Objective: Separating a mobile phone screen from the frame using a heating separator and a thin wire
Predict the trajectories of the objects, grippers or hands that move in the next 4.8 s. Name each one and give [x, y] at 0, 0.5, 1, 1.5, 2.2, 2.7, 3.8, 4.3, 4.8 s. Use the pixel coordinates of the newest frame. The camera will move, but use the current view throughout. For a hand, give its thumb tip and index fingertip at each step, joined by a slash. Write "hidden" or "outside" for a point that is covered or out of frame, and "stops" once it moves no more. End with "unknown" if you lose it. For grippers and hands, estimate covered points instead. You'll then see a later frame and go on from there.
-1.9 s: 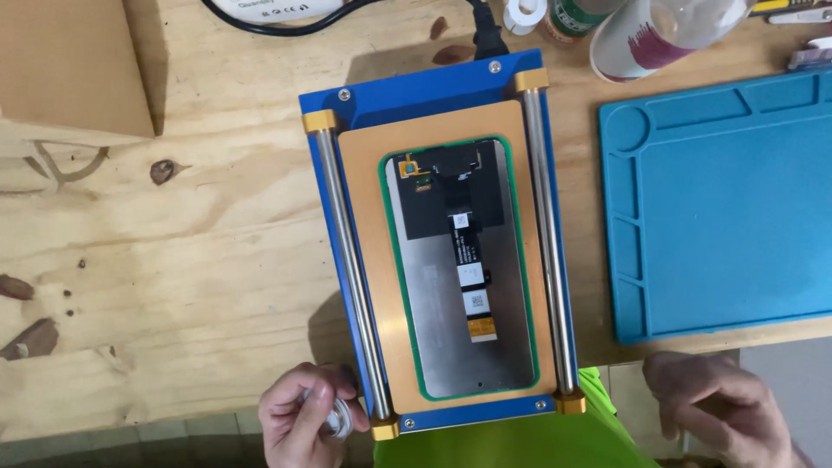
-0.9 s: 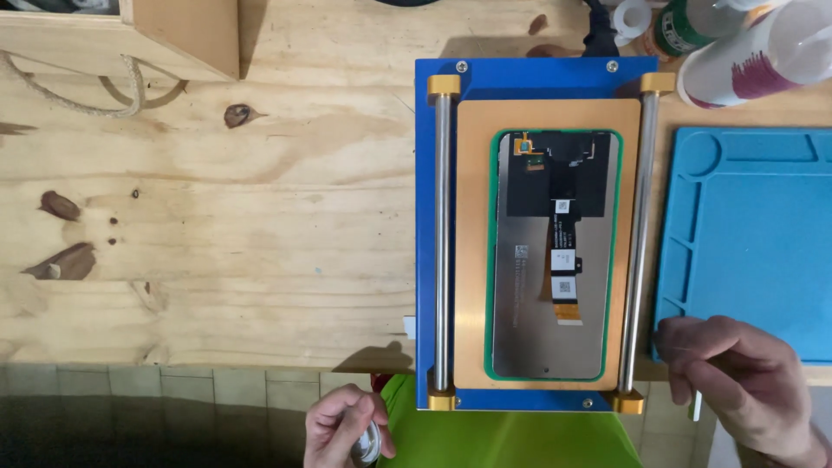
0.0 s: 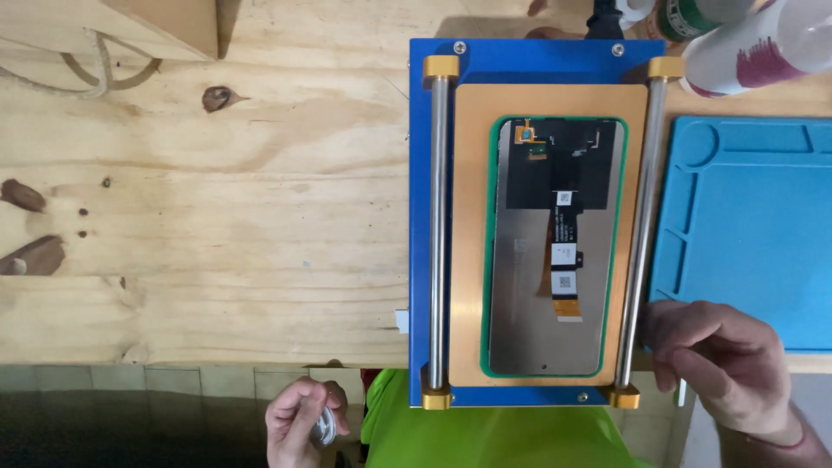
round spool of thin wire: [324, 425] [318, 429] [302, 425] outside hidden hidden hidden hidden hidden
small silver metal rod: [681, 391] [725, 391] [758, 305] [781, 245] stops
left hand: [321, 393]/[334, 406] [312, 394]/[331, 409] [308, 397]/[321, 396] [622, 423]/[558, 419] unknown
right hand: [672, 350]/[668, 361] [719, 350]/[709, 360] [729, 268]/[731, 260] outside/[805, 164] unknown

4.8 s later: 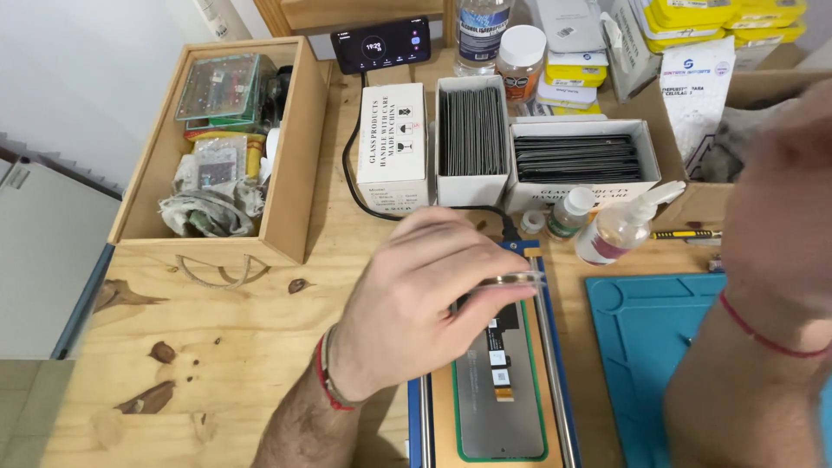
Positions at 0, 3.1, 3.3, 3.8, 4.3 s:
round spool of thin wire: [504, 281] [348, 335] [367, 438] outside [354, 332]
left hand: [534, 283]/[521, 274] [363, 339]/[386, 316] [366, 442]/[393, 420] outside [395, 339]/[387, 337]
right hand: outside/[807, 138] [663, 317]/[631, 275] [676, 449]/outside outside [666, 309]/[671, 344]

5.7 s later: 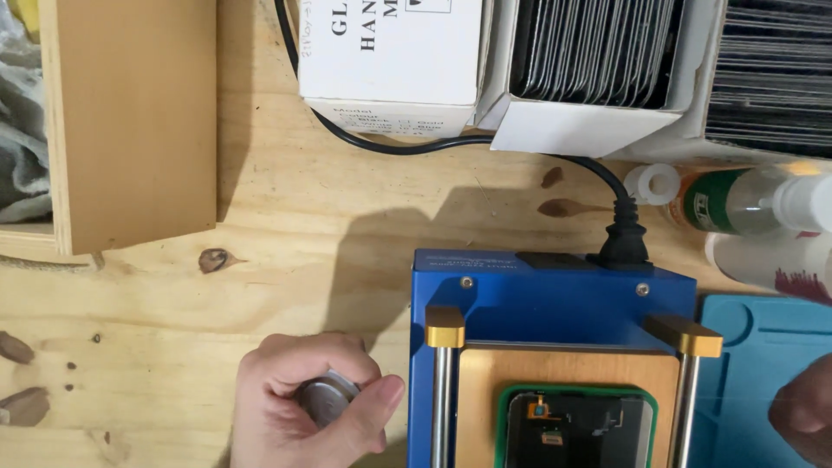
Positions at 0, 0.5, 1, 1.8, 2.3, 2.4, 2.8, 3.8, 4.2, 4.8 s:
round spool of thin wire: [328, 400] [308, 408] [302, 405] [295, 409] [292, 411] [293, 412] [293, 406] [299, 398] [312, 408] outside
left hand: [404, 377]/[369, 421] [387, 381]/[346, 422] [375, 381]/[335, 429] [370, 386]/[311, 424] [363, 387]/[295, 420] [365, 390]/[298, 423] [360, 385]/[287, 415] [368, 361]/[346, 404] [379, 370]/[345, 418] outside

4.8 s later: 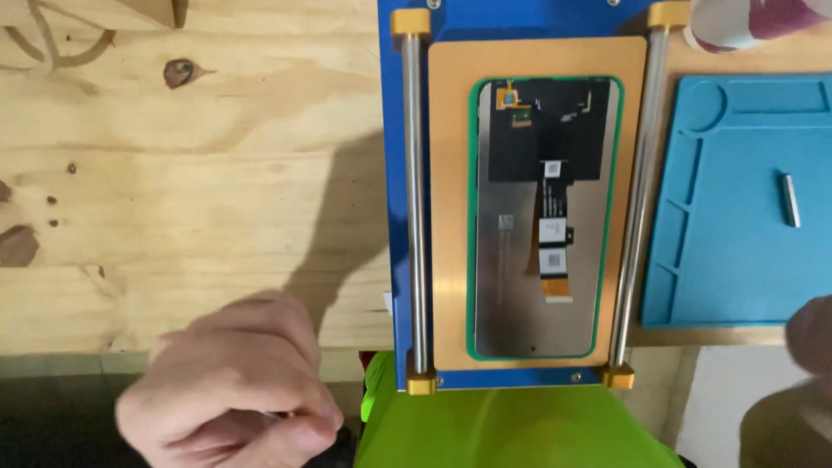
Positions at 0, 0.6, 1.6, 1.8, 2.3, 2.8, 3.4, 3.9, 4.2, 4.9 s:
round spool of thin wire: [279, 415] [298, 408] [309, 368] [310, 357] [315, 348] [322, 345] [300, 325] [324, 337] [307, 317] [320, 331]
left hand: [338, 414]/[333, 413] [356, 384]/[325, 412] [368, 336]/[340, 371] [367, 330]/[342, 369] [372, 322]/[338, 360] [383, 326]/[352, 362] [356, 301]/[330, 344] [380, 318]/[357, 352] [359, 297]/[340, 338] [377, 315]/[357, 342]
right hand: [814, 306]/[812, 329] [709, 372]/[698, 375] [662, 337]/[671, 343] [655, 335]/[657, 339] [639, 326]/[640, 327] [648, 306]/[650, 315] [643, 331]/[643, 328] [632, 309]/[636, 319] [628, 332]/[628, 331] [628, 295]/[638, 304]

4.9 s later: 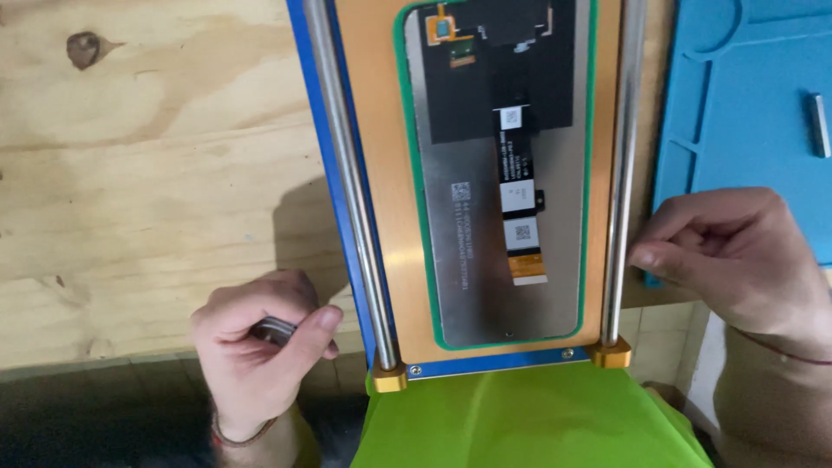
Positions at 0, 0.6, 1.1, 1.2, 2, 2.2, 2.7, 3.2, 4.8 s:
round spool of thin wire: [274, 331] [247, 293] [236, 306] [239, 309] [271, 283] [262, 274] [246, 282] [269, 309] [245, 287]
left hand: [338, 307]/[320, 338] [312, 266]/[291, 308] [299, 274]/[279, 318] [303, 278]/[282, 320] [333, 269]/[314, 300] [324, 255]/[305, 284] [308, 259]/[288, 288] [344, 292]/[313, 316] [316, 279]/[286, 304]
right hand: [629, 254]/[641, 263] [653, 279]/[659, 280] [639, 278]/[640, 277] [639, 275]/[641, 271] [646, 257]/[647, 260] [640, 280]/[647, 284] [642, 272]/[646, 273] [676, 228]/[669, 208] unknown

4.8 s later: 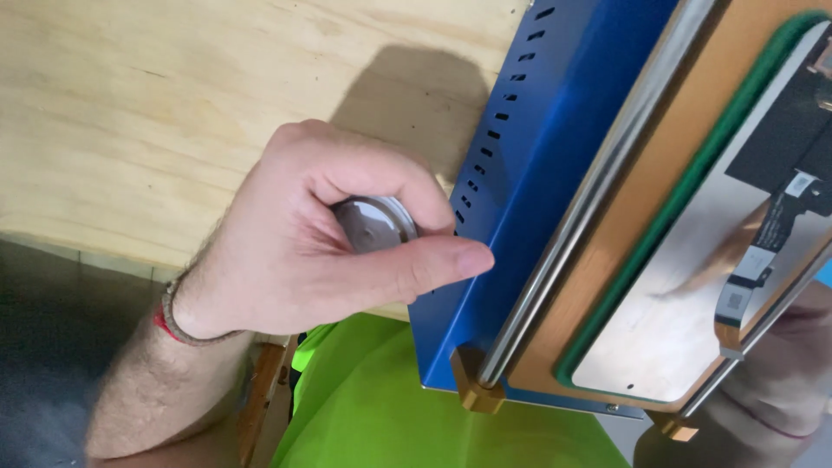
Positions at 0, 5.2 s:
round spool of thin wire: [374, 226] [407, 227]
left hand: [489, 255]/[431, 271] [532, 218]/[477, 235]

